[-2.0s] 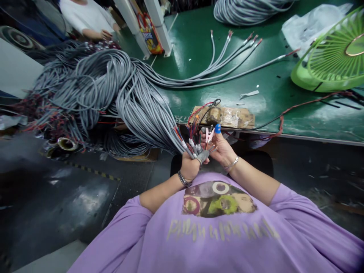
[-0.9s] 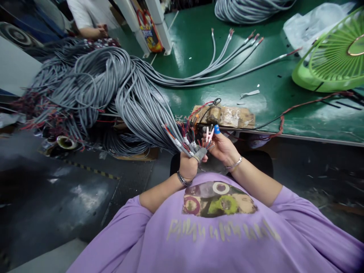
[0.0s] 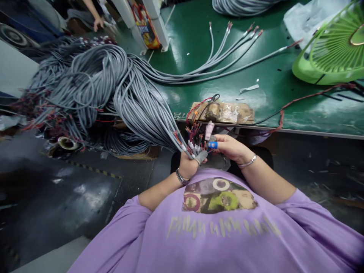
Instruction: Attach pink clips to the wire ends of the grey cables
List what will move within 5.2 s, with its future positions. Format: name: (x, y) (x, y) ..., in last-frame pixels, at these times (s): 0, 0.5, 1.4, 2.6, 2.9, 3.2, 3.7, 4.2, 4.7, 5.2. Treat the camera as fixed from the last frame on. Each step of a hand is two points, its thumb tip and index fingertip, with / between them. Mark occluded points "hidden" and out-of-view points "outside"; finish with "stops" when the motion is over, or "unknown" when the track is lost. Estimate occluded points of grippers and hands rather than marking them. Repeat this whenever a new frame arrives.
left hand: (208, 152)/(205, 157) (209, 152)/(206, 157) (205, 152)/(203, 155) (207, 151)/(204, 156) (206, 151)/(203, 156) (206, 149)/(202, 155) (211, 145)/(208, 151) (211, 146)/(207, 153) stops
right hand: (210, 145)/(209, 146) (209, 146)/(209, 148) (202, 149)/(205, 150) (202, 148)/(205, 148) (208, 140)/(214, 144) (221, 122)/(214, 134) (215, 119)/(198, 131) (217, 119)/(205, 133) (216, 118)/(206, 129) (215, 118)/(199, 130)

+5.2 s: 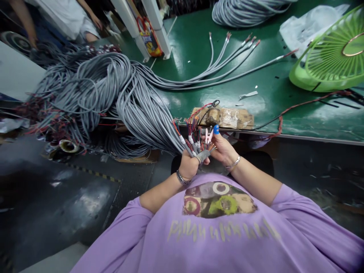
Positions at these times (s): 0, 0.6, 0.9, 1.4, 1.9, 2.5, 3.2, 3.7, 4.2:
left hand: (209, 150)/(207, 157) (208, 151)/(206, 158) (205, 153)/(205, 160) (206, 150)/(205, 156) (205, 152)/(204, 159) (213, 160)/(208, 163) (209, 149)/(207, 157) (209, 150)/(207, 156) (207, 152)/(205, 160)
right hand: (215, 123)/(199, 135) (218, 122)/(204, 133) (214, 124)/(206, 134) (216, 122)/(200, 132) (218, 124)/(204, 134) (206, 153)/(205, 154) (217, 124)/(200, 133) (217, 124)/(201, 133) (222, 125)/(207, 138)

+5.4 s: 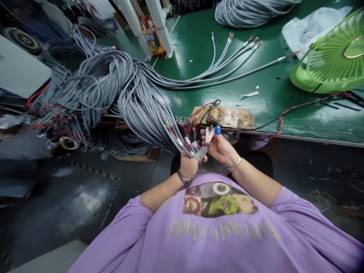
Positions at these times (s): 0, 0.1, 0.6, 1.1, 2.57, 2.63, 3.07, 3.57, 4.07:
bundle of grey cables: (146, 108) (145, 108) (148, 108) (144, 107) (139, 112) (138, 112) (140, 114) (124, 117) (136, 114)
left hand: (205, 148)/(204, 155) (205, 148)/(204, 154) (212, 157)/(207, 161) (205, 147)/(205, 156) (204, 152)/(204, 151) (206, 154)/(205, 153) (213, 167)/(208, 160) (168, 169)/(176, 167) (205, 153)/(207, 151)
right hand: (217, 123)/(206, 134) (218, 126)/(206, 138) (206, 150)/(206, 151) (220, 124)/(208, 135) (223, 133)/(218, 140) (221, 139)/(217, 143) (209, 159)/(209, 154) (236, 149)/(234, 150) (203, 156)/(200, 160)

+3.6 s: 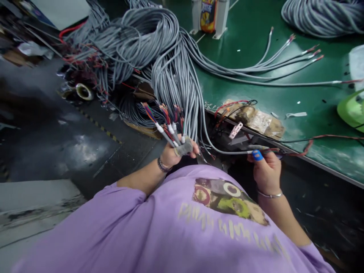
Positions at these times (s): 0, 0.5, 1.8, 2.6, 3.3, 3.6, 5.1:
bundle of grey cables: (171, 80) (178, 81) (184, 79) stops
left hand: (190, 145)/(195, 148) (228, 145)/(227, 145) (227, 142)/(221, 145) (229, 151)/(221, 151) (224, 143)/(218, 145) (229, 144)/(220, 145) (230, 146)/(222, 148)
right hand: (254, 153)/(250, 153) (223, 147)/(216, 150) (230, 143)/(228, 145) (227, 142)/(228, 146) (241, 140)/(234, 147) (250, 126)/(231, 135) (245, 122)/(229, 129)

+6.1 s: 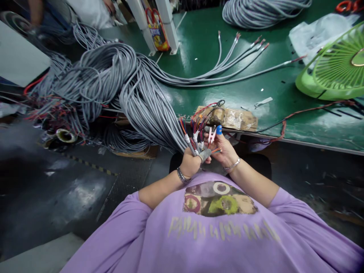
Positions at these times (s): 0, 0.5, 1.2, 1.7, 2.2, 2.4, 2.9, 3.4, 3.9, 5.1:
left hand: (214, 151)/(207, 154) (208, 152)/(205, 156) (212, 149)/(206, 152) (210, 155)/(205, 158) (213, 159)/(208, 161) (210, 152)/(207, 154) (206, 155)/(204, 157) (203, 151)/(201, 152) (204, 151)/(202, 154) (209, 156)/(204, 157)
right hand: (218, 123)/(209, 133) (222, 125)/(210, 134) (217, 125)/(209, 131) (216, 141)/(209, 147) (211, 153)/(210, 151) (212, 154)/(211, 149) (204, 151)/(207, 153) (205, 150)/(207, 149) (203, 149)/(206, 149) (202, 150)/(207, 152)

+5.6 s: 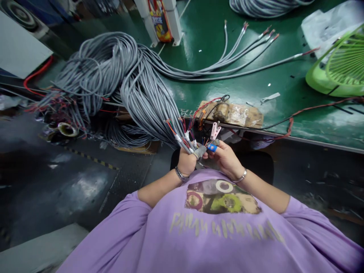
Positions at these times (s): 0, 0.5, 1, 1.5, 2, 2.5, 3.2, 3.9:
left hand: (206, 148)/(203, 149) (209, 147)/(203, 148) (213, 146)/(208, 147) (215, 148)/(209, 147) (211, 149)/(205, 150) (213, 145)/(207, 147) (209, 147)/(203, 149) (213, 145)/(208, 147)
right hand: (208, 146)/(211, 148) (227, 127)/(218, 140) (226, 120)/(212, 134) (222, 119)/(210, 130) (226, 119)/(212, 131) (225, 118)/(211, 132) (224, 118)/(213, 129) (220, 119)/(212, 128)

